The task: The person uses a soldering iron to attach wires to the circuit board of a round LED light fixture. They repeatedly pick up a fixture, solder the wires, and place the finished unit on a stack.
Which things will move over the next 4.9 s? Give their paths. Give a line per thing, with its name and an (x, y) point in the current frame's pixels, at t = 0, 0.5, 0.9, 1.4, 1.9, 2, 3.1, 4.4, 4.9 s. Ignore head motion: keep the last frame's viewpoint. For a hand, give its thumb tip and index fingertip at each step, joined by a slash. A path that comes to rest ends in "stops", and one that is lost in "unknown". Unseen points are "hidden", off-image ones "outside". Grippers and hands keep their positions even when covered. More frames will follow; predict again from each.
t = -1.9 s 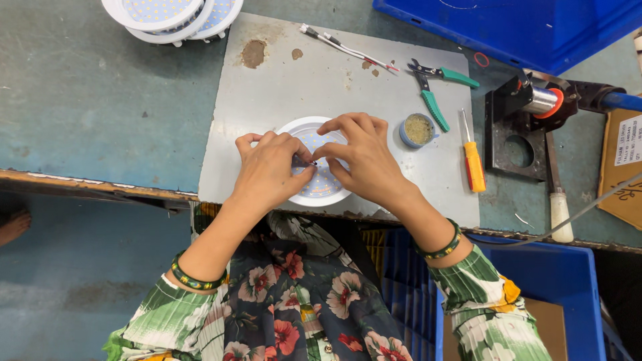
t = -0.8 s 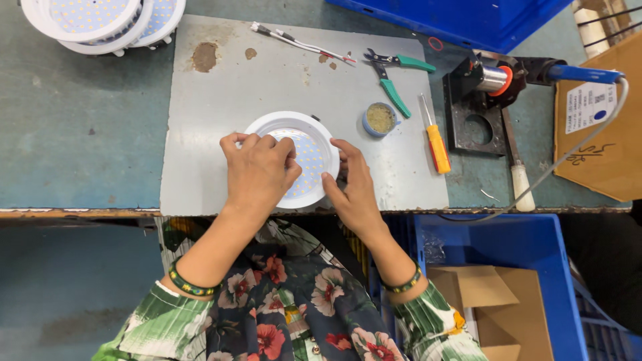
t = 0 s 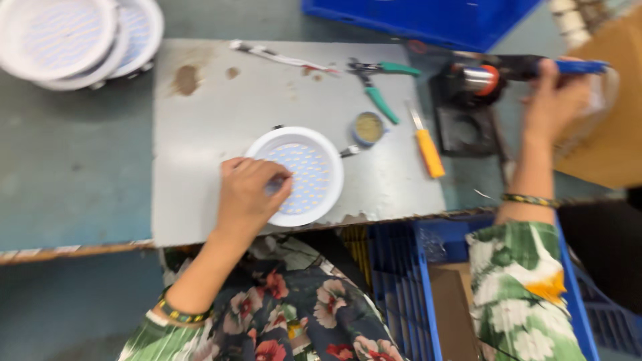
round white LED fixture: (293, 176) (297, 175) (298, 177) (297, 176) (299, 176) (299, 176) (299, 175) (298, 174) (280, 174)
blue soldering iron: (564, 67) (496, 104) (400, 157) (385, 163) (380, 161) (378, 160) (366, 157) (480, 185) (492, 193)
left hand: (290, 182)/(285, 179) (294, 181)/(292, 177) (295, 183)/(295, 176) (295, 181)/(293, 175) (294, 181)/(294, 176) (295, 182)/(295, 177) (296, 181)/(296, 176) (293, 180)/(295, 175) (277, 228)/(271, 210)
right hand: (545, 61)/(560, 59) (601, 172)/(586, 164) (413, 178)/(422, 158) (398, 183)/(404, 166) (393, 176)/(397, 163) (392, 176)/(397, 162) (375, 174)/(381, 158) (525, 201)/(513, 187) (528, 208)/(507, 189)

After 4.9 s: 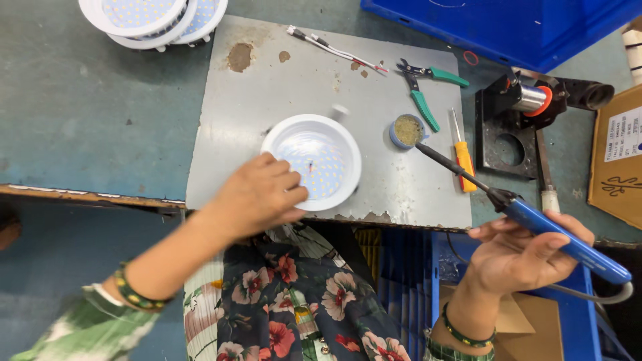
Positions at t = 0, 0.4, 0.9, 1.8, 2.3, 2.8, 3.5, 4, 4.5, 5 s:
round white LED fixture: (311, 162) (312, 168) (313, 164) (313, 169) (316, 176) (319, 178) (326, 180) (322, 179) stops
blue soldering iron: (532, 218) (539, 222) (516, 211) (530, 209) (512, 207) (494, 179) (513, 196) (491, 200) (457, 206) (443, 204)
left hand: (299, 215)/(297, 197) (333, 182)/(326, 168) (317, 171)/(312, 164) (305, 169)/(308, 160) (318, 183)/(315, 176) (318, 176)/(318, 171) (326, 182)/(330, 175) (323, 186)/(323, 177) (320, 185)/(316, 179) (317, 189)/(312, 182)
right hand: (567, 240)/(545, 217) (564, 242)/(551, 219) (538, 228)/(530, 208) (548, 226)/(546, 205) (529, 223)/(532, 202) (508, 194)/(517, 173) (525, 214)/(534, 193) (510, 214)/(520, 188) (458, 216)/(469, 193) (440, 214)/(454, 190)

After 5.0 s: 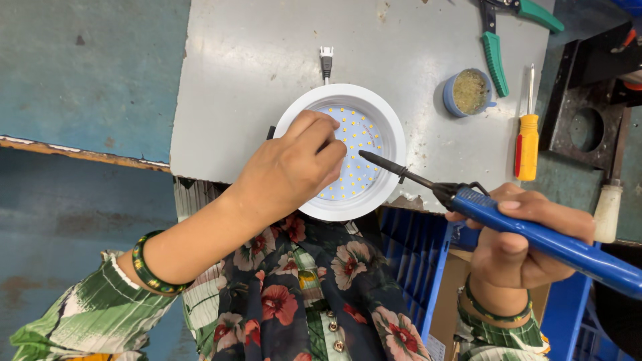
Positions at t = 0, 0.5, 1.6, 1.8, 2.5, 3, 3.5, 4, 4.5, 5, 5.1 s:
blue soldering iron: (507, 221) (479, 223) (445, 220) (442, 218) (393, 251) (434, 214) (420, 243) (473, 216) (457, 223) (453, 221) (447, 227)
right hand: (506, 240)/(523, 201) (486, 236)/(506, 199) (470, 228)/(492, 195) (470, 228)/(492, 195) (432, 243)/(462, 209) (445, 196)/(471, 169) (425, 205)/(451, 185) (495, 198)/(500, 172) (475, 203)/(483, 175) (478, 194)/(484, 174) (470, 201)/(482, 179)

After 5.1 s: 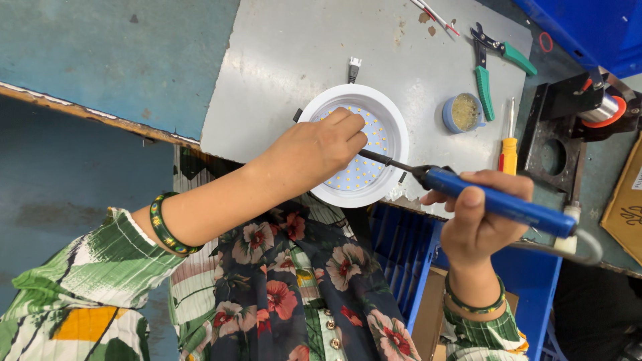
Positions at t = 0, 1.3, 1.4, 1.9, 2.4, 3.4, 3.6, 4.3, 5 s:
round white LED fixture: (353, 146) (343, 147) (334, 149) (332, 150) (333, 151) (343, 147) (342, 147) (346, 132) (269, 94)
blue soldering iron: (467, 191) outside outside outside outside outside stops
left hand: (341, 152)/(348, 145) (330, 153)/(336, 146) (323, 154)/(329, 148) (310, 204)/(331, 152) (311, 208)/(338, 156) (316, 183)/(343, 153) (316, 182)/(342, 155) (311, 165)/(335, 164) (253, 140)/(263, 134)
right hand: (470, 193)/(477, 180) outside outside outside outside (358, 186)/(359, 190) (359, 187)/(361, 190) (361, 220)/(362, 219) (344, 180)/(345, 170)

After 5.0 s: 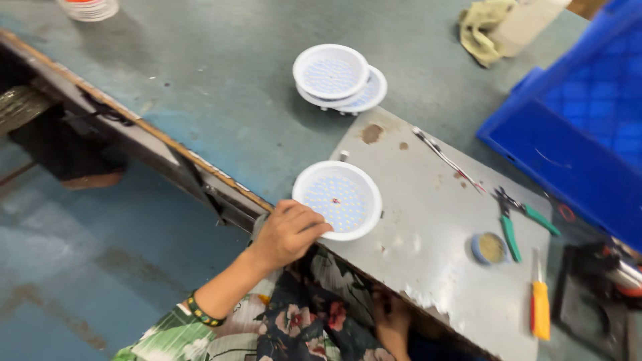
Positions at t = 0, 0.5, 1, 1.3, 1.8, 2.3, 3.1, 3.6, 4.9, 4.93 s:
round white LED fixture: (337, 201) (226, 17) hidden hidden hidden hidden hidden hidden hidden hidden
round white LED fixture: (330, 72) (330, 72) (329, 75) (323, 72) (270, 172) (315, 198) (357, 223) (394, 247) (343, 209) (337, 207)
yellow-handled screwdriver: (540, 295) (540, 295) (540, 295) (540, 295) (540, 295) (532, 294) (397, 299) (419, 313) (433, 262) (435, 257)
left hand: (315, 230)/(325, 227) (247, 73)/(233, 44) (329, 107)/(330, 84) (321, 94)/(326, 89) (245, 165)/(253, 157) (308, 208)/(304, 181) (357, 243)/(357, 225) (381, 271)/(375, 259) (338, 233)/(335, 201) (335, 232)/(331, 200)
right hand: (377, 299)/(379, 289) (357, 296)/(363, 286) (355, 296)/(362, 289) (350, 297)/(355, 292) (343, 341)/(345, 338) (527, 310)/(549, 310) (392, 314)/(405, 302) (427, 329)/(427, 323) (440, 289)/(451, 271) (442, 283)/(454, 265)

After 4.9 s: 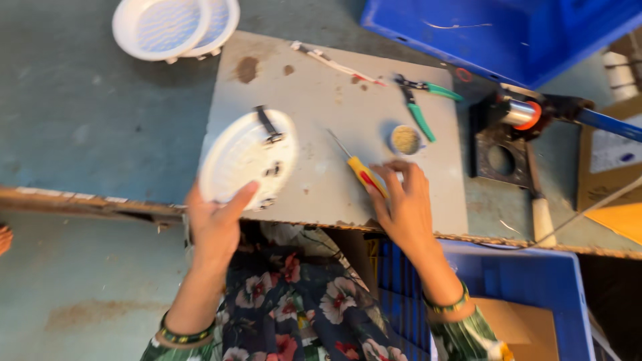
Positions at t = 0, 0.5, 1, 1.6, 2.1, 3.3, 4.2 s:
round white LED fixture: (249, 160) (211, 150) (209, 154) (277, 190) (253, 192) (292, 196) (313, 219)
white lead wire with connector: (347, 69) (347, 71) (433, 66) (460, 86) (479, 100) (336, 249) (347, 259)
left hand: (253, 188)/(235, 158) (213, 176)/(192, 144) (206, 176)/(186, 146) (280, 216)/(269, 192) (256, 215)/(244, 192) (296, 222)/(286, 206) (306, 247)/(301, 235)
right hand: (373, 187)/(377, 166) (378, 87)/(380, 79) (461, 53)/(464, 48) (359, 199)/(356, 196) (421, 125)/(418, 126) (328, 229)/(327, 230) (328, 228)/(325, 228)

